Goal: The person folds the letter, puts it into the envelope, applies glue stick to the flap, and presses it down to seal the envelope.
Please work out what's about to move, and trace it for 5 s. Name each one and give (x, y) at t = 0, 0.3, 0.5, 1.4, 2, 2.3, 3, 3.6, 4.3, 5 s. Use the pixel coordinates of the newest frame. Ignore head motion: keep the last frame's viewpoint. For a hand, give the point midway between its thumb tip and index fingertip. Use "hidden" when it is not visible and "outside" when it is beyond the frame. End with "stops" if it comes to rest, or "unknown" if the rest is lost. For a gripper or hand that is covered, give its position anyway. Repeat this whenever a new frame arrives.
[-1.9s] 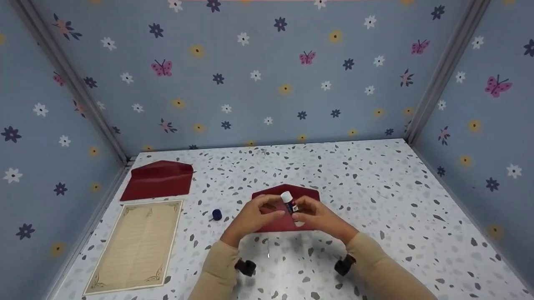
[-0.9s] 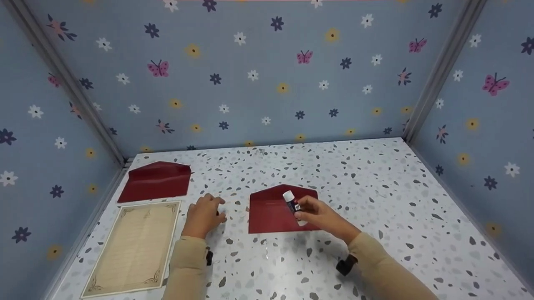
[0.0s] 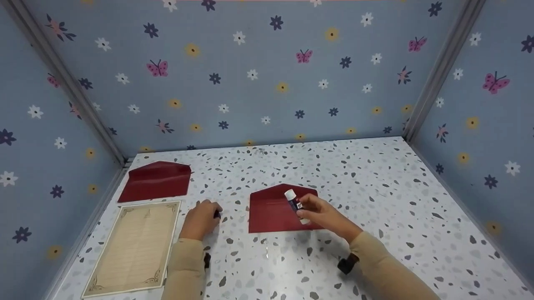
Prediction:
glue stick: (297, 206) (298, 204) (300, 202) (292, 205) (292, 209) (288, 210) (315, 196) (350, 194) (362, 192) (362, 192)
dark blue glue stick cap: (217, 214) (235, 209) (241, 206) (272, 205) (277, 207) (277, 204) (313, 185) (352, 181) (365, 184) (365, 183)
left hand: (216, 210) (234, 206) (241, 203) (267, 204) (272, 204) (274, 201) (265, 204) (257, 208) (254, 208) (252, 205)
right hand: (291, 205) (293, 201) (294, 200) (288, 202) (286, 206) (282, 207) (307, 195) (342, 188) (354, 189) (355, 174)

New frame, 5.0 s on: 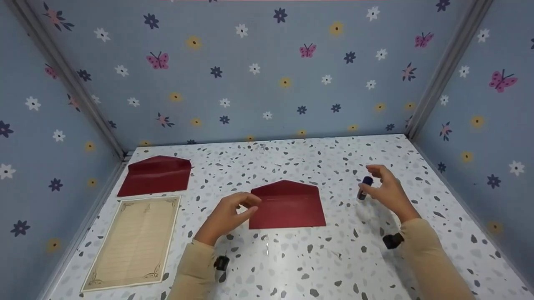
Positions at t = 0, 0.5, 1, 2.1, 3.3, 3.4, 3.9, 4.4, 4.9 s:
left hand: (253, 201) (255, 198) (261, 199) (267, 194) (272, 208) (271, 208) (271, 208) (275, 209) (276, 208)
right hand: (357, 172) (336, 172) (309, 191) (299, 194) (296, 205) (296, 206) (295, 206) (289, 210) (287, 208)

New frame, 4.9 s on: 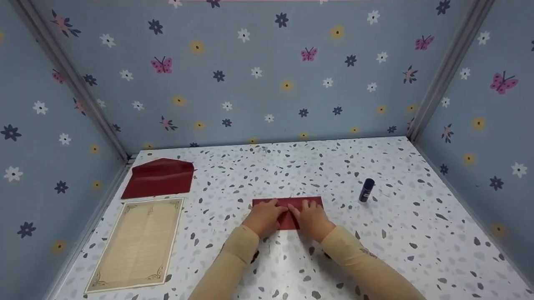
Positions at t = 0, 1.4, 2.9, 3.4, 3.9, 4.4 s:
left hand: (278, 210) (279, 213) (271, 211) (269, 211) stops
right hand: (289, 210) (287, 212) (295, 207) stops

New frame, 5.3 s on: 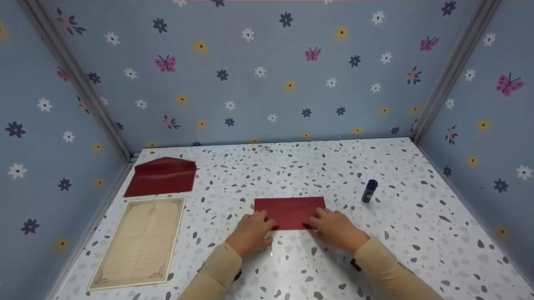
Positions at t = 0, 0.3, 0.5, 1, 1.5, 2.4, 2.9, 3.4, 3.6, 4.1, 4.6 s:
red envelope: (290, 213) (290, 213) (291, 212) (287, 200) (285, 184) (284, 171) stops
left hand: (268, 226) (269, 236) (270, 235) (269, 219) (270, 202) (269, 186) (269, 190) (267, 210) (264, 216) (227, 214) (169, 216)
right hand: (304, 223) (305, 232) (305, 232) (300, 217) (292, 198) (289, 183) (290, 189) (292, 206) (291, 210) (285, 216) (275, 221)

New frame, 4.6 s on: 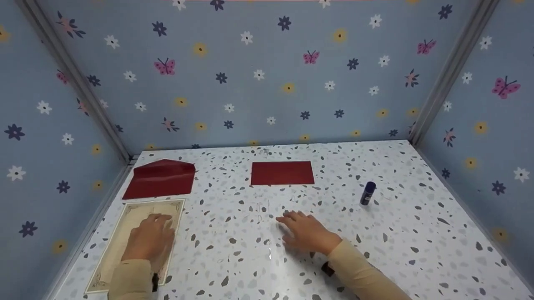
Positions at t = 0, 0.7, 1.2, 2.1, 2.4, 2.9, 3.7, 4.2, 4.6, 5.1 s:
cream letter paper with ornate border: (139, 242) (149, 244) (190, 239) (223, 238) (228, 237) (246, 233) (279, 228) (285, 226) stops
left hand: (167, 218) (160, 225) (193, 224) (223, 224) (226, 229) (245, 232) (277, 226) (282, 226) (271, 237) (260, 248)
right hand: (274, 223) (266, 223) (256, 225) unknown

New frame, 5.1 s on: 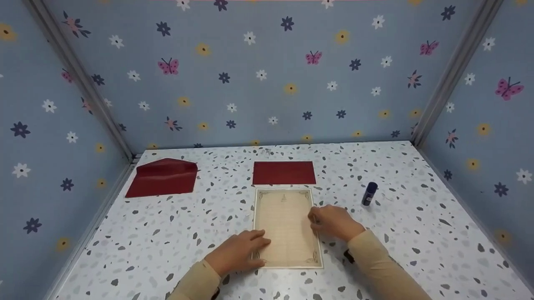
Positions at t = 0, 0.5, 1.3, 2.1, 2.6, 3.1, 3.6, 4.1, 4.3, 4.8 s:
cream letter paper with ornate border: (286, 226) (286, 226) (286, 227) (286, 225) (286, 226) (286, 232) (286, 241) stops
left hand: (262, 247) (262, 248) (262, 248) (262, 248) (262, 248) (262, 248) (259, 250) (258, 247) (256, 244) (252, 229)
right hand: (304, 218) (298, 204) (294, 192) (292, 180) (295, 189) (292, 217) (290, 232) (291, 240) stops

